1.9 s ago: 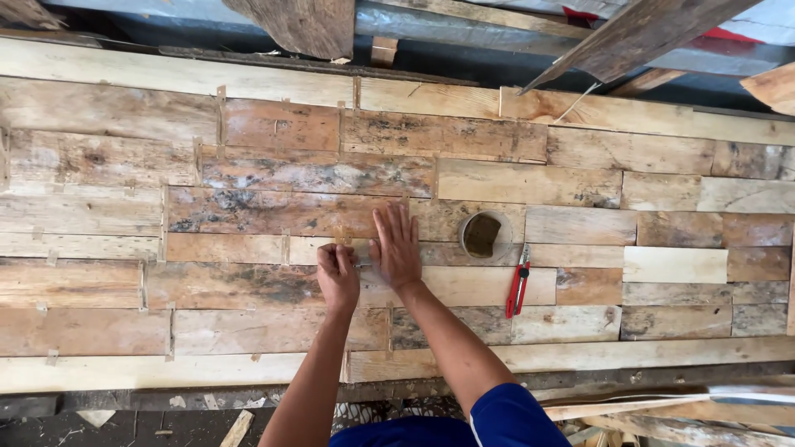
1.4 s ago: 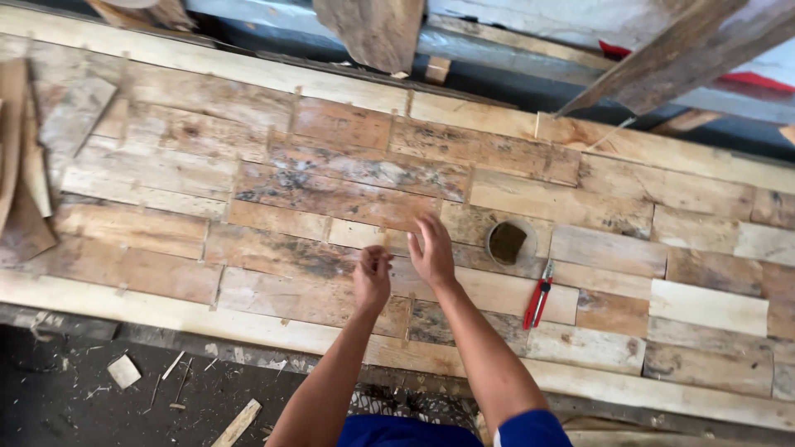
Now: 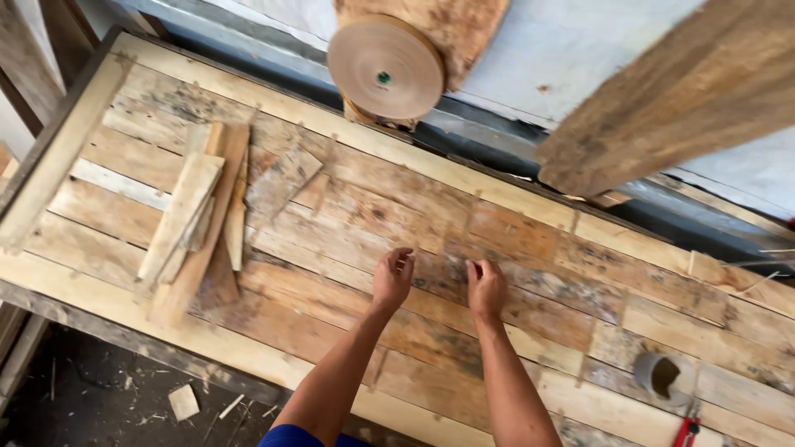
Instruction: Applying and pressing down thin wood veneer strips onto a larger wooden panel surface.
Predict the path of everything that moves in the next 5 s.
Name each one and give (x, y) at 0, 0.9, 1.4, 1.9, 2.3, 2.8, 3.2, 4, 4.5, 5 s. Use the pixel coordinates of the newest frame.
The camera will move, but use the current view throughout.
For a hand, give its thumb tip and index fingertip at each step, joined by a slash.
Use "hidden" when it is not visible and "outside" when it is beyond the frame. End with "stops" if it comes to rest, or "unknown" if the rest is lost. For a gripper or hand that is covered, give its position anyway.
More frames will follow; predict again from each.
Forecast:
long strip of brown paper tape: hidden (349, 82) (459, 114) (436, 168) (377, 165) (362, 231) (368, 244) (367, 242) (377, 236) (383, 253)
left hand: (411, 257)/(411, 251) (363, 128)/(354, 93) (382, 220)/(385, 219) (370, 226)/(368, 234) (387, 172)/(394, 174) (382, 248)/(380, 248) (351, 190)/(362, 200) (352, 139)/(333, 128) (374, 165)/(384, 168) (361, 162)/(379, 173)
right hand: (470, 265)/(476, 266) (380, 142)/(389, 131) (397, 149)/(420, 140) (425, 162)/(422, 160) (342, 249)/(351, 249) (395, 135)/(421, 122) (413, 134)/(405, 139) (390, 188)/(392, 187) (430, 139)/(420, 120) (363, 230)/(360, 235)

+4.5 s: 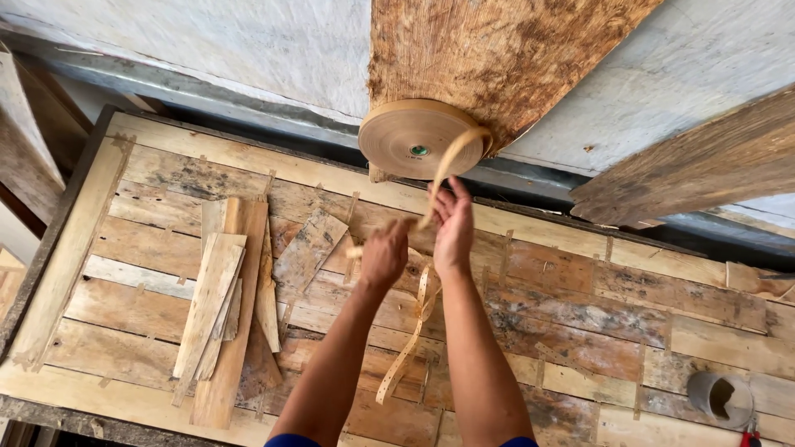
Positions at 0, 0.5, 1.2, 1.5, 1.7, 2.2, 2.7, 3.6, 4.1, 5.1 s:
long strip of brown paper tape: (422, 298) (423, 307) (404, 301) (414, 302) (416, 290) (416, 290) (415, 287) (387, 292) (383, 285) (384, 285)
left hand: (402, 224)/(409, 222) (386, 221)/(401, 225) (367, 158)/(349, 149) (389, 224)/(392, 223) (393, 255)/(395, 248) (420, 237)/(414, 242) (402, 232)/(402, 231) (366, 177)/(373, 172) (380, 175)/(379, 173) (377, 169)/(382, 169)
right hand: (467, 198)/(450, 178) (395, 286)/(392, 290) (412, 217)/(411, 207) (427, 191)/(429, 175) (433, 211)/(425, 207) (417, 259)/(408, 258) (420, 225)/(423, 222) (378, 182)/(384, 177) (384, 178)/(384, 176) (383, 172)/(377, 173)

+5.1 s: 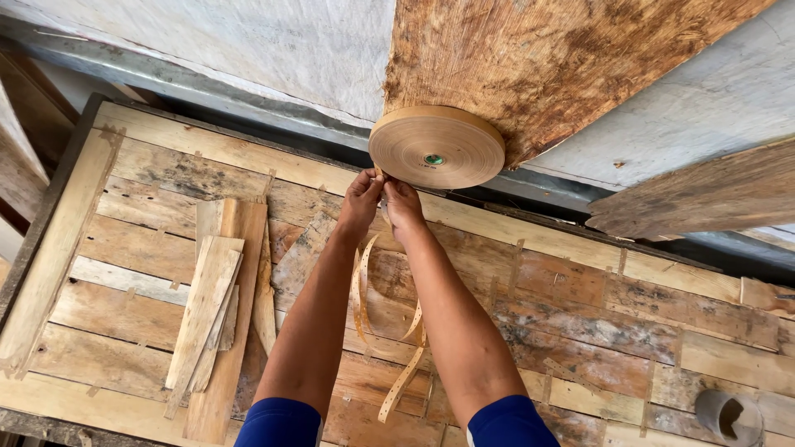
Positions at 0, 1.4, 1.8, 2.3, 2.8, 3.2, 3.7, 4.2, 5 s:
long strip of brown paper tape: (388, 304) (405, 311) (406, 324) (406, 338) (401, 353) stops
short piece of brown paper tape: hidden hidden hidden hidden (560, 367) (573, 370) (652, 406) (702, 405) (745, 426)
left hand: (381, 175)/(386, 176) (435, 286)/(433, 285) (485, 366)/(487, 357) (525, 426)/(526, 420) (547, 439)/(549, 422) (548, 429)/(546, 420) (601, 435)/(599, 429) (637, 429)/(634, 424) (620, 410)/(613, 388)
right hand: (386, 178)/(380, 178) (456, 278)/(469, 265) (499, 359)/(493, 349) (562, 408)/(560, 396) (566, 368)/(574, 369) (595, 387)/(594, 389) (669, 430)/(667, 427) (719, 429)/(715, 424) (768, 435)/(764, 432)

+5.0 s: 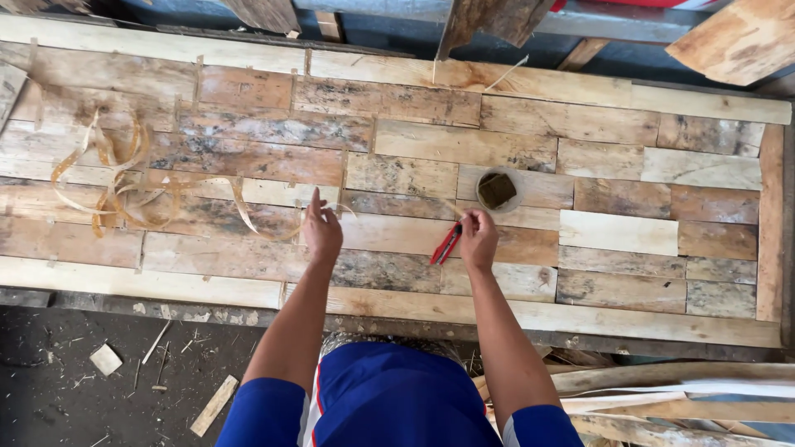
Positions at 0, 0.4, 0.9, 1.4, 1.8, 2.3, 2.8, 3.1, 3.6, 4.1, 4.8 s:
short piece of brown paper tape: (450, 207) (422, 235) (424, 233) (452, 212) (478, 201) (496, 203) (505, 193) (502, 189) (501, 192) (496, 191) (471, 216)
red utility knife: (446, 243) (446, 243) (445, 241) (488, 237) (535, 237) (535, 222) stops
left hand: (326, 208)/(315, 187) (417, 247)/(419, 235) (413, 238)/(411, 239) (441, 227)/(440, 225) (469, 220)/(467, 210) (488, 214)/(483, 204) (489, 205)/(484, 204) (483, 198)/(477, 198) (475, 198)/(473, 199) (483, 203)/(477, 197) (451, 231)/(451, 229)
right hand: (468, 212)/(469, 211) (431, 237)/(429, 234) (433, 240)/(444, 230) (485, 255)/(492, 242) (523, 247)/(535, 241) (500, 204)/(499, 203) (514, 186)/(515, 189) (497, 188)/(517, 187) (485, 192)/(506, 193) (484, 196)/(506, 195) (484, 191)/(499, 196)

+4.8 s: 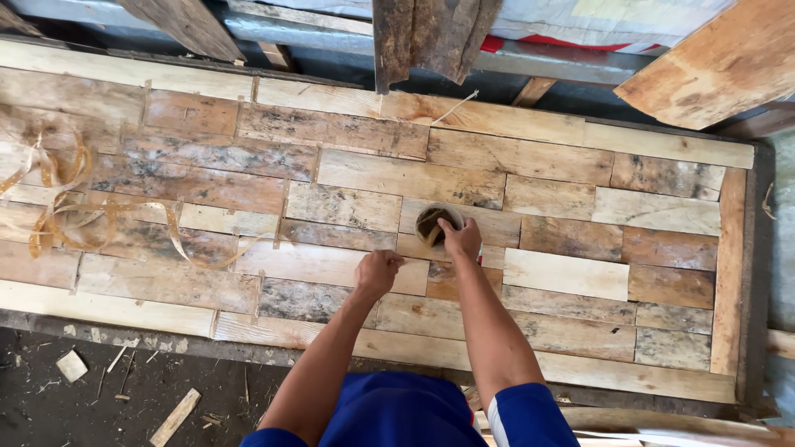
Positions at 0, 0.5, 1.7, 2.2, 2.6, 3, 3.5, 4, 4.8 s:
short piece of brown paper tape: (420, 246) (393, 222) (421, 133) (404, 138) (353, 137) (294, 130) (265, 129) (344, 140) (420, 138)
pale veneer strip with orange-brown end: (484, 119) (484, 119) (482, 121) (482, 124) (430, 120) (339, 112) (290, 103) stops
left hand: (398, 261)/(399, 258) (384, 237)/(385, 239) (413, 159)/(413, 163) (403, 163)/(404, 165) (361, 165)/(363, 169) (310, 158)/(314, 160) (281, 156)/(285, 156) (346, 170)/(349, 171) (402, 164)/(402, 160)
right hand: (438, 220)/(457, 224) (443, 224)/(460, 232) (461, 139)/(458, 97) (461, 138)/(461, 99) (410, 137)/(410, 98) (324, 130)/(320, 90) (275, 122)/(267, 81) (362, 139)/(364, 129) (425, 146)/(432, 143)

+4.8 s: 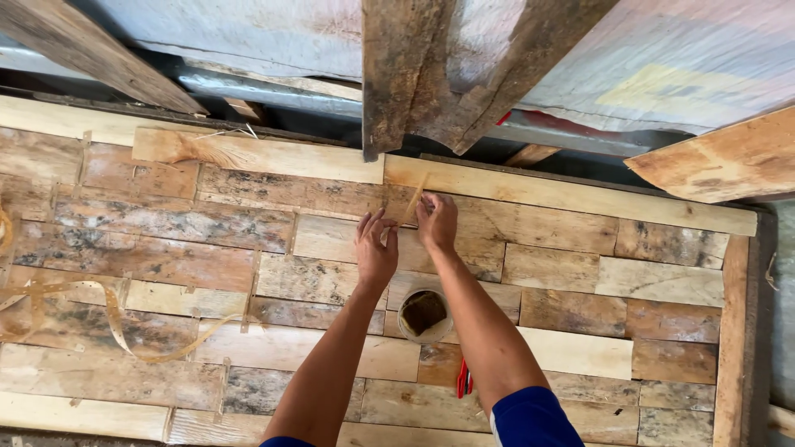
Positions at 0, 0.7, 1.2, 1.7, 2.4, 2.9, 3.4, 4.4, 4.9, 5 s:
left hand: (393, 229)/(393, 223) (395, 230)/(393, 227) (389, 229)/(388, 227) (399, 225)/(396, 221) (395, 226)/(394, 223) (394, 226)/(393, 222) (396, 224)/(394, 222) (413, 224)/(416, 232) (406, 228)/(408, 234) (408, 225)/(410, 234)
right hand: (417, 203)/(424, 198) (419, 205)/(424, 200) (437, 186)/(433, 179) (420, 228)/(426, 188) (416, 234)/(423, 189) (421, 233)/(424, 191) (426, 203)/(433, 177) (419, 182)/(424, 186) (427, 179)/(426, 180) (431, 179)/(432, 180)

